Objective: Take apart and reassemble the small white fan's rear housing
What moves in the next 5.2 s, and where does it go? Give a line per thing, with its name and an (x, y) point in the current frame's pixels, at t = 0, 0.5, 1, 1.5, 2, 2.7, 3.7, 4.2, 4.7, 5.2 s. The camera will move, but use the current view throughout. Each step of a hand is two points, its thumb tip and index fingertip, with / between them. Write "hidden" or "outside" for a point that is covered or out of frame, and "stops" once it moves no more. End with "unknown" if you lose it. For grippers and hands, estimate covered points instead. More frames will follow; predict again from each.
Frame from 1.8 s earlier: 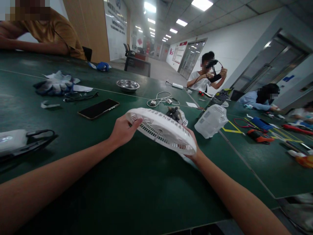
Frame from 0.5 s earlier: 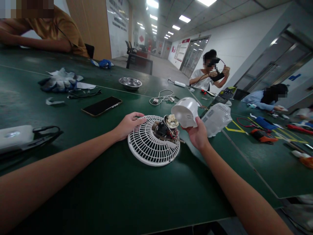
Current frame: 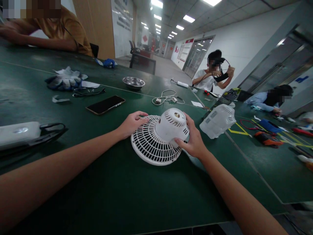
white fan grille with motor: (156, 140) (156, 146) (156, 147) (157, 146) (161, 143) (160, 142) (160, 137) (168, 127) (166, 128) (165, 127)
white vented dome motor cover: (173, 126) (173, 129) (172, 129) (172, 130) (170, 132) (169, 132) (176, 124) (178, 122) (197, 119) (198, 124)
left hand: (150, 120)/(149, 116) (163, 140)/(163, 124) (163, 141)/(162, 126) (161, 138)/(165, 120) (164, 150)/(170, 114) (162, 151)/(169, 116) (145, 112)/(150, 112) (154, 123)/(153, 122) (154, 124)/(152, 125) (153, 123)/(151, 124)
right hand: (174, 139)/(182, 113) (174, 142)/(178, 117) (173, 143)/(175, 117) (172, 147)/(180, 114) (174, 151)/(175, 121) (174, 151)/(175, 122) (176, 139)/(184, 117) (187, 126)/(172, 130) (190, 123)/(199, 112) (216, 120)/(235, 111)

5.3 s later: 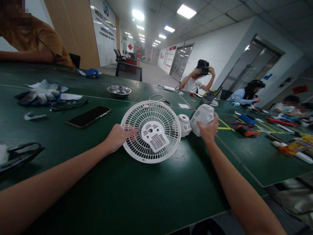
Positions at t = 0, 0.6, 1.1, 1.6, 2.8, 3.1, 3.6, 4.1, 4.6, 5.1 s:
white fan grille with motor: (151, 132) (152, 132) (152, 132) (152, 131) (153, 131) (151, 127) (153, 132) (143, 141) stops
white vented dome motor cover: (184, 125) (184, 125) hidden hidden (172, 122) (171, 121) (169, 120) (167, 118) (172, 119) (158, 124)
large white plastic fan housing: (202, 119) (209, 107) (199, 111) (203, 115) (199, 120) stops
left hand: (139, 130)/(138, 130) (139, 130)/(138, 132) (139, 131)/(137, 133) (139, 131)/(137, 133) (139, 130)/(137, 133) (134, 125)/(134, 129) (122, 113)/(133, 123) (134, 125)/(136, 125) (135, 125)/(133, 117) (138, 130)/(141, 121)
right hand: (199, 122)/(216, 113) (198, 116)/(213, 112) (194, 120)/(207, 114) (205, 116)/(216, 112) (172, 127)/(177, 121) (167, 129)/(157, 134) (169, 130)/(169, 123) (166, 133)/(169, 121) (171, 125)/(178, 118) (162, 138)/(171, 115)

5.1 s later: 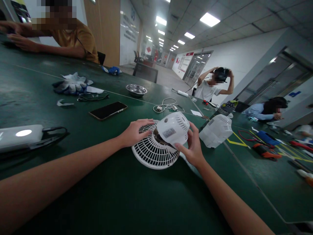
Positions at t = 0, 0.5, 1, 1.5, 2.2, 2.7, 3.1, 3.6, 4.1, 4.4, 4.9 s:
white fan grille with motor: (156, 144) (154, 153) (153, 156) (153, 161) (152, 164) (155, 152) (156, 151) (156, 151) (157, 147) (158, 142) (171, 126)
white vented dome motor cover: (173, 129) (169, 138) (170, 138) (170, 140) (170, 139) (171, 137) (168, 139) (168, 139) (170, 134) (172, 128) (176, 126)
left hand: (152, 131)/(155, 122) (157, 141)/(162, 132) (162, 148)/(159, 134) (163, 152)/(161, 137) (162, 155)/(166, 137) (159, 143)/(165, 126) (163, 162)/(166, 116) (162, 160)/(167, 117) (162, 144)/(165, 118) (148, 121)/(148, 116) (146, 119)/(151, 117)
right hand: (175, 144)/(187, 121) (174, 151)/(178, 126) (171, 150)/(175, 127) (171, 155)/(172, 129) (171, 156)/(170, 130) (170, 156)/(179, 122) (172, 159)/(175, 127) (171, 160)/(174, 131) (171, 149)/(182, 122) (172, 147)/(183, 121) (188, 134)/(183, 129)

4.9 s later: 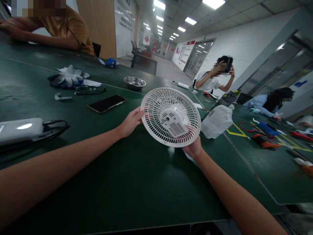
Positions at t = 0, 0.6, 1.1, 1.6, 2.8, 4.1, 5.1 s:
white fan grille with motor: (171, 117) (164, 126) stops
white vented dome motor cover: (176, 117) (175, 126) (197, 121) (196, 123) hidden hidden (191, 116)
left hand: (145, 111)/(150, 110) (152, 120)/(151, 119) stops
right hand: (188, 125)/(182, 120) (181, 124)/(177, 120) (196, 124)/(204, 115) (205, 126)/(221, 124) (212, 122)/(225, 119) (220, 117)/(232, 115) (188, 122)/(194, 118)

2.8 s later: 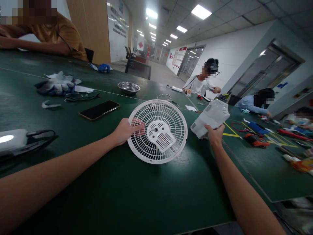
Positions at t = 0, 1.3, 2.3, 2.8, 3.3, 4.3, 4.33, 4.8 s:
white fan grille with motor: (157, 132) (158, 132) (158, 132) (159, 132) (159, 125) (152, 139) stops
white vented dome motor cover: hidden hidden (185, 120) (179, 122) stops
left hand: (145, 126)/(145, 124) (146, 126)/(145, 124) (145, 126)/(145, 124) (145, 126)/(142, 128) (142, 120)/(140, 120) (141, 123)/(146, 123) stops
right hand: (205, 124)/(217, 121) (213, 119)/(224, 116) (182, 126)/(189, 121) (182, 126)/(188, 120) (176, 129)/(165, 126) (179, 129)/(184, 119) (180, 128)/(187, 118) (178, 131)/(184, 119)

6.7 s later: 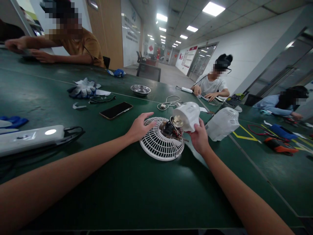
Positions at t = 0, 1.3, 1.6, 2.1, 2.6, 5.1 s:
white fan grille with motor: (162, 138) (160, 146) (163, 141) (164, 142) (164, 141) (167, 128)
white vented dome motor cover: (187, 116) (172, 131) (168, 130) (169, 133) (168, 134) (201, 123)
left hand: (156, 122)/(154, 113) (164, 139)/(165, 122) (164, 151)/(164, 111) (165, 148)/(169, 116) (166, 149)/(169, 118) (154, 120)/(153, 122)
right hand: (193, 125)/(192, 116) (171, 143)/(182, 116) (172, 148)/(175, 122) (173, 150)/(177, 121) (174, 150)/(177, 122) (195, 127)/(202, 119)

